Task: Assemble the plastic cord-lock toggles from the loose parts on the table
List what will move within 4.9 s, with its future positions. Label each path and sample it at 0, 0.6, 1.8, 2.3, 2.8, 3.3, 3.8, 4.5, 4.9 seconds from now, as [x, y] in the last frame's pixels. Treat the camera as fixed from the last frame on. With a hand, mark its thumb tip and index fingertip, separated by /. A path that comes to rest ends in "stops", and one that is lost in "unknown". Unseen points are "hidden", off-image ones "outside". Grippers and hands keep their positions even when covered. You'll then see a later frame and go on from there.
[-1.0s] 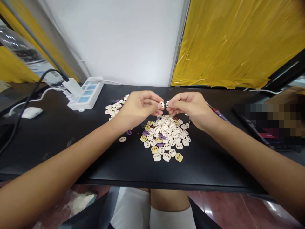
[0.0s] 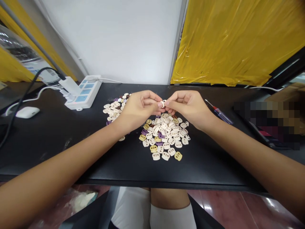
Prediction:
left hand: [165, 105]/[162, 104] [165, 104]/[162, 103] [165, 111]/[166, 112] [154, 104]/[156, 106] [152, 107]/[156, 108] [153, 112]/[157, 111] stops
right hand: [162, 105]/[167, 107] [160, 106]/[166, 108] [200, 103]/[196, 101] [198, 103]/[195, 102] [187, 99]/[183, 101] [191, 103]/[186, 105] [187, 110]/[190, 113] [189, 110]/[192, 112] [186, 110]/[189, 111]

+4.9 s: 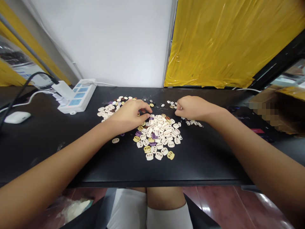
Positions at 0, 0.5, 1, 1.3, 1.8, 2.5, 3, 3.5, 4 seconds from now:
small white toggle insert: hidden hidden hidden hidden [165, 105] [158, 106] [155, 103] stops
left hand: [149, 115]/[152, 114] [150, 115]/[152, 115] [151, 116]/[153, 116] [151, 116]/[153, 115] [159, 111]/[159, 115] [158, 107]/[157, 109] [156, 104]/[155, 106] [157, 106]/[156, 108] [159, 106]/[156, 108]
right hand: [179, 112]/[181, 113] [180, 108]/[181, 110] [177, 109]/[178, 111] [178, 109]/[179, 112] [163, 111]/[163, 111] [161, 107]/[159, 109] [154, 105]/[158, 103] [154, 107]/[158, 104] [153, 108]/[159, 107]

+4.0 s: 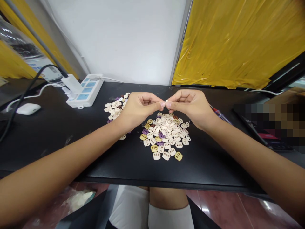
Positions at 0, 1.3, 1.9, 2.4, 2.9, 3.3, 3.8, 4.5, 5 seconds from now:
small white toggle insert: [166, 102] [170, 95] [173, 93] [172, 95] [167, 102] [167, 103] [168, 108] hidden hidden
white oval toggle shell: hidden hidden hidden [137, 101] [161, 102] [163, 103] [165, 109] hidden hidden
left hand: [168, 104]/[165, 106] [143, 97]/[148, 95] [134, 101]/[139, 100] [135, 103]/[138, 100] [162, 106]/[163, 100] [166, 108]/[165, 102] [168, 112]/[166, 107] [160, 104]/[159, 104] [134, 114]/[137, 112]
right hand: [163, 106]/[169, 105] [168, 98]/[172, 95] [170, 97]/[174, 94] [168, 99]/[172, 96] [163, 105]/[167, 102] [162, 107]/[168, 104] [163, 115]/[173, 107] [189, 113]/[200, 113] [199, 118]/[197, 118]

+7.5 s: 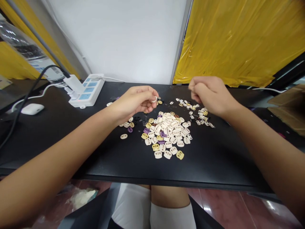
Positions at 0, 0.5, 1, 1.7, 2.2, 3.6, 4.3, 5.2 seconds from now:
white oval toggle shell: [155, 99] [154, 99] hidden hidden hidden hidden hidden [162, 103]
small white toggle insert: hidden hidden hidden hidden hidden hidden [197, 105] [170, 102]
left hand: [156, 101]/[157, 99] [157, 98]/[159, 99] [155, 100]/[159, 98] [152, 95]/[157, 100] [152, 96]/[157, 100] [155, 101]/[161, 104] [158, 103]/[162, 105] [165, 107]/[166, 101]
right hand: [193, 88]/[196, 95] [188, 102]/[194, 105] [189, 106]/[192, 107] [194, 107]/[195, 108] [192, 108]/[193, 108] [206, 107]/[197, 105] [199, 109]/[205, 109] [168, 106]/[171, 106]

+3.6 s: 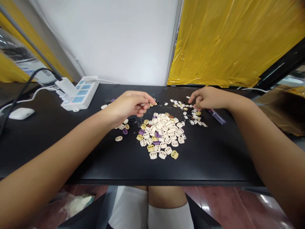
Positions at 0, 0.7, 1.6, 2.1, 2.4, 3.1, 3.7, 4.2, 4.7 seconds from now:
small white toggle insert: hidden [191, 106] [164, 103] [161, 101] [161, 101] [161, 110] [161, 109] [162, 108] hidden
left hand: [149, 103]/[154, 106] [152, 105]/[157, 107] [159, 108]/[160, 103] [159, 106]/[158, 104] [159, 105]/[157, 103] [159, 114]/[158, 109] [162, 112]/[159, 109] [162, 110]/[159, 107] [160, 114]/[164, 113]
right hand: [200, 108]/[190, 106] [193, 109]/[198, 109] [162, 108]/[165, 108] [159, 107]/[163, 106] [157, 107]/[162, 107] [156, 117]/[164, 116] [158, 116]/[161, 115] [162, 111]/[167, 109] [180, 105]/[189, 107]

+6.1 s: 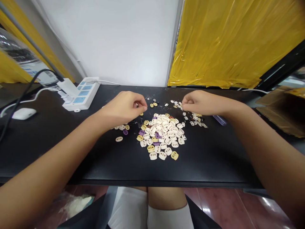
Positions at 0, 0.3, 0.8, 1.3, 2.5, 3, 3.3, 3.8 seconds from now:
left hand: [146, 110]/[146, 112] [164, 111]/[163, 115] [156, 111]/[158, 114] [156, 110]/[157, 111] [157, 112]/[156, 115] [160, 113]/[159, 118] [159, 115]/[159, 120] [159, 117]/[158, 122]
right hand: [183, 111]/[187, 111] [166, 115]/[168, 116] [173, 109]/[174, 109] [186, 115]/[185, 115] unknown

